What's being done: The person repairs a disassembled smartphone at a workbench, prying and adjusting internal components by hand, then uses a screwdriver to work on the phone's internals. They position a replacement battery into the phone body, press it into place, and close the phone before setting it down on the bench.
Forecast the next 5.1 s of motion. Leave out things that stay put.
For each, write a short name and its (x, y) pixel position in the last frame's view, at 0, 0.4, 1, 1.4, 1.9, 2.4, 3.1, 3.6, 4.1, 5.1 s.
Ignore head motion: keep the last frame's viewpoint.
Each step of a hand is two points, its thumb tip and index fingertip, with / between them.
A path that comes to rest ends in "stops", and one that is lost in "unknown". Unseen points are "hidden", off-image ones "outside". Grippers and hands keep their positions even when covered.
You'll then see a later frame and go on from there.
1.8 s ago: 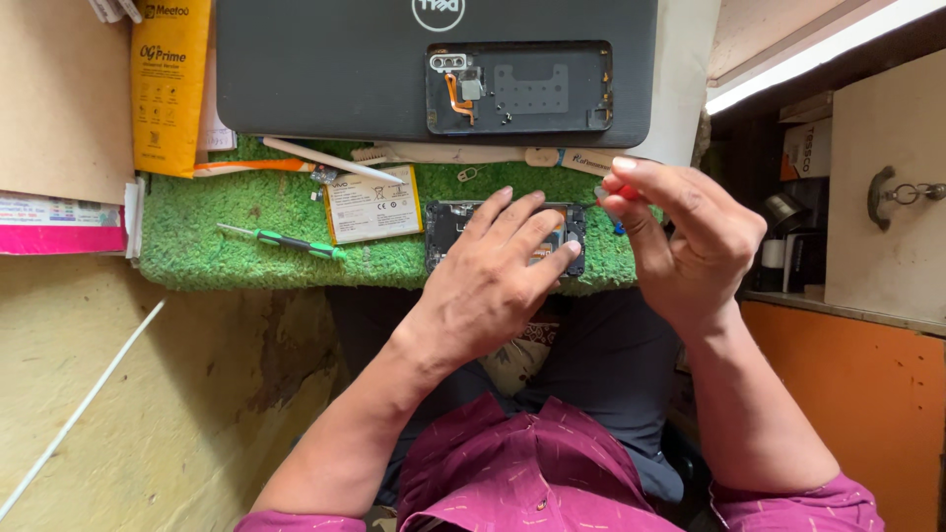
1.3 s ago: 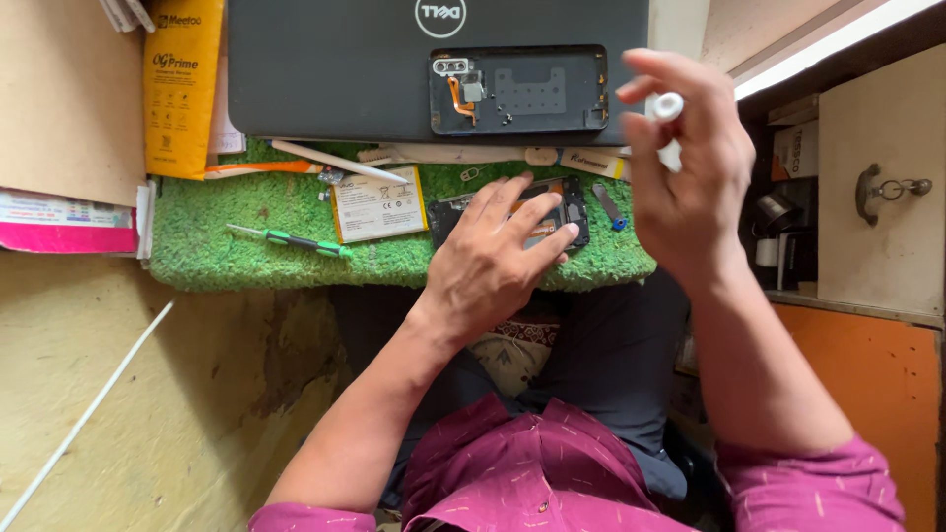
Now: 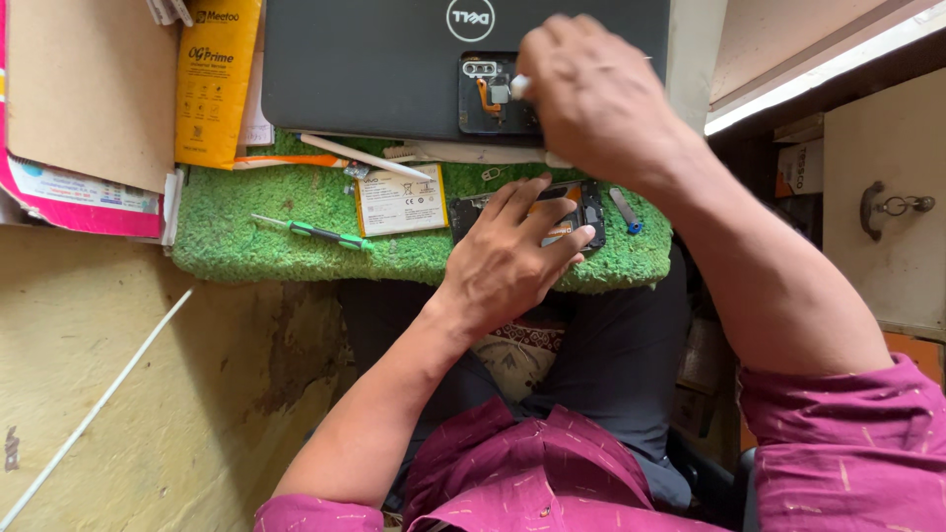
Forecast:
red and white screwdriver: (525, 87) (630, 237) (612, 262) (645, 272) (671, 228) (663, 222) (657, 223) (620, 238) (614, 241) (622, 232)
right hand: (540, 98)/(548, 85) (626, 212)/(618, 203) (609, 248)/(605, 239) (620, 245)/(621, 233) (694, 226)/(734, 186) (679, 221)/(709, 204) (673, 224)/(707, 203) (622, 239)/(615, 218) (607, 232)/(610, 216) (620, 241)/(618, 220)

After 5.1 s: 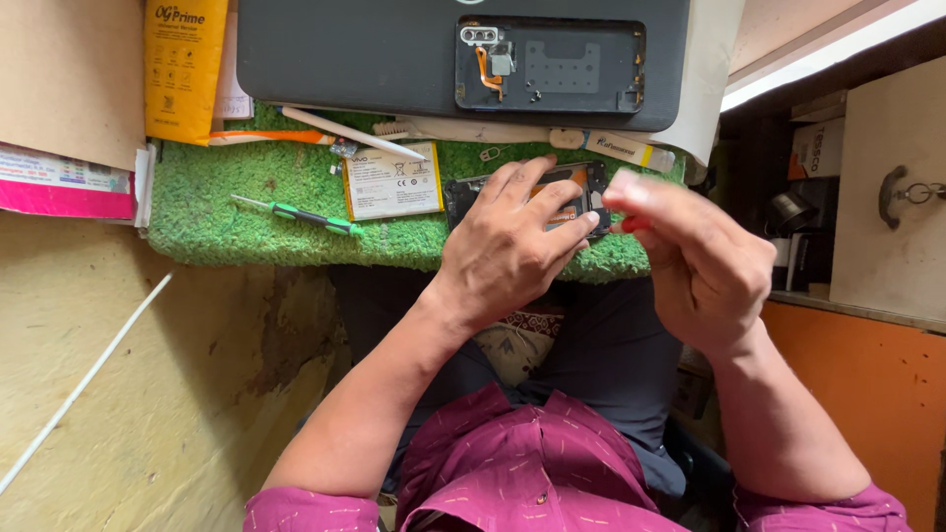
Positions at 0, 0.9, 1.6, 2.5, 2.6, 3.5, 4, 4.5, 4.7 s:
red and white screwdriver: (633, 222) (635, 230) (671, 76) (584, 64) (623, 112) (644, 178) (617, 179) (670, 158) (725, 150)
right hand: (629, 231)/(629, 208) (621, 224)/(638, 211) (638, 81)/(641, 48) (583, 91)/(601, 91) (606, 135)/(620, 130) (631, 186)/(633, 179) (607, 185)/(608, 174) (650, 168)/(655, 143) (695, 149)/(719, 97)

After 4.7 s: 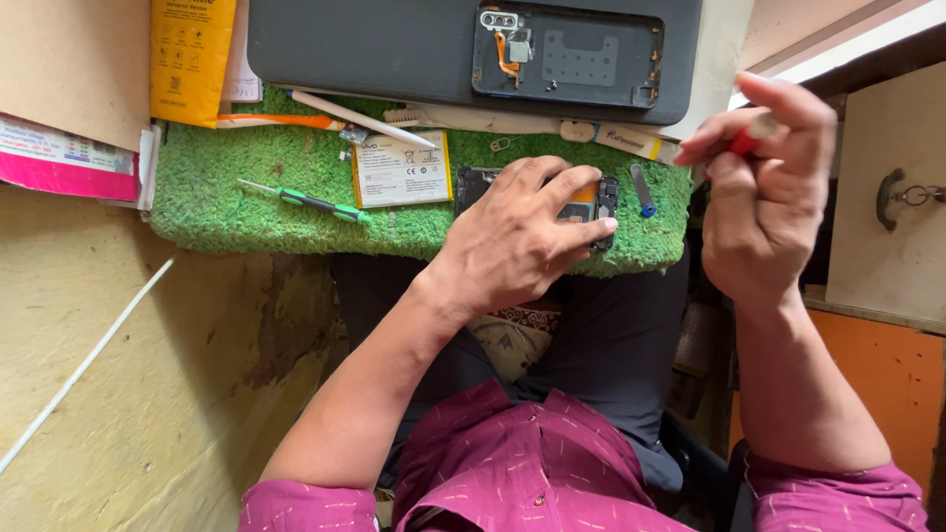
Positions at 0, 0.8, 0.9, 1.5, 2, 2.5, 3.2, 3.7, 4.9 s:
red and white screwdriver: (738, 143) (700, 151) (702, 144) (685, 142) (689, 146) (687, 147) (690, 148) (672, 161) (646, 140)
right hand: (707, 143)/(734, 90) (704, 143)/(746, 128) (699, 142)/(743, 124) (679, 136)/(722, 115) (690, 142)/(734, 115) (688, 145)/(730, 119) (689, 141)/(733, 115) (657, 164)/(698, 130) (661, 142)/(661, 101)

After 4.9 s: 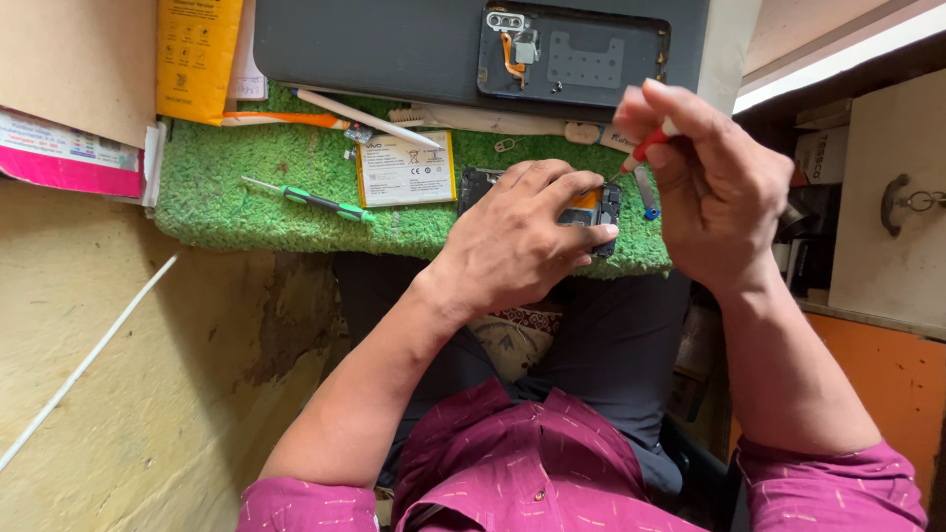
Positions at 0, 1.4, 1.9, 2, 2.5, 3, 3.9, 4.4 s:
red and white screwdriver: (650, 145) (659, 156) (645, 150) (645, 155) (692, 128) (618, 59) (603, 75) (650, 246)
left hand: (582, 255)/(609, 233) (582, 256)/(609, 230) (584, 258)/(611, 234) (585, 257)/(610, 233) (581, 259)/(607, 208) (590, 239)/(602, 167) (587, 239)/(602, 169) (575, 234)/(607, 220)
right hand: (665, 148)/(666, 106) (641, 150)/(657, 114) (627, 163)/(649, 121) (628, 161)/(647, 124) (679, 118)/(729, 49) (599, 82)/(606, 73) (603, 102)/(612, 76) (641, 225)/(642, 210)

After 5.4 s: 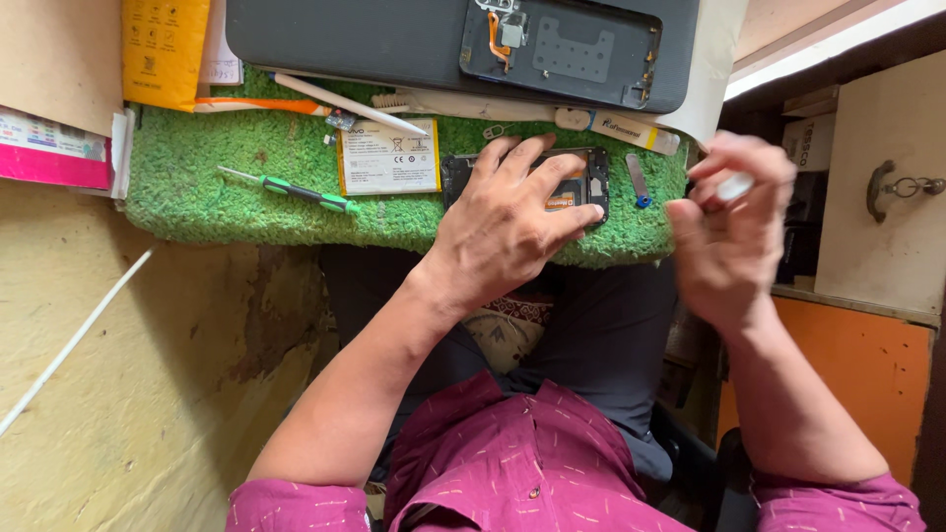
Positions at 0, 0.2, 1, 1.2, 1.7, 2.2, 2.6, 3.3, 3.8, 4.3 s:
red and white screwdriver: (721, 194) (729, 187) (687, 202) (681, 202) (656, 207) (652, 215) (666, 211) (659, 206) (652, 214) (662, 205)
right hand: (665, 207)/(708, 163) (710, 191)/(757, 153) (686, 206)/(737, 166) (663, 207)/(716, 169) (655, 194)/(661, 169) (626, 211)/(656, 173) (635, 209)/(666, 167) (630, 200)/(665, 172) (620, 228)/(658, 189) (641, 196)/(682, 159)

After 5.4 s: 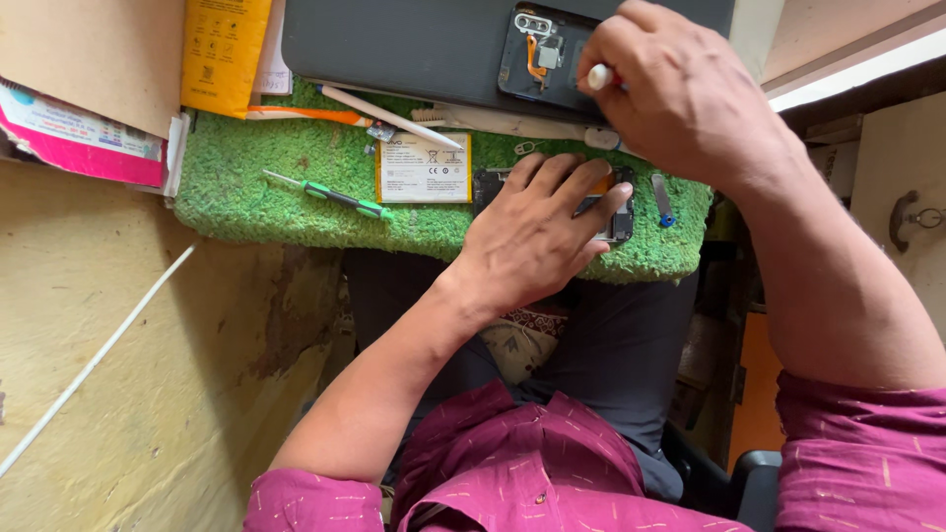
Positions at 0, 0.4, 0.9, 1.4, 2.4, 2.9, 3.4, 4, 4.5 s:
red and white screwdriver: (600, 77) (622, 66) (604, 63) (618, 70) (666, 232) (751, 199) (706, 198) (678, 204) (669, 200)
left hand: (600, 248)/(625, 189) (602, 245)/(627, 189) (603, 249)/(627, 188) (602, 252)/(611, 189) (598, 266)/(614, 212) stops
right hand: (606, 73)/(610, 69) (631, 71)/(616, 70) (586, 76)/(598, 68) (610, 97)/(624, 79) (639, 224)/(642, 209) (750, 190)/(797, 162) (700, 186)/(739, 173) (651, 196)/(676, 153) (643, 204)/(665, 158)

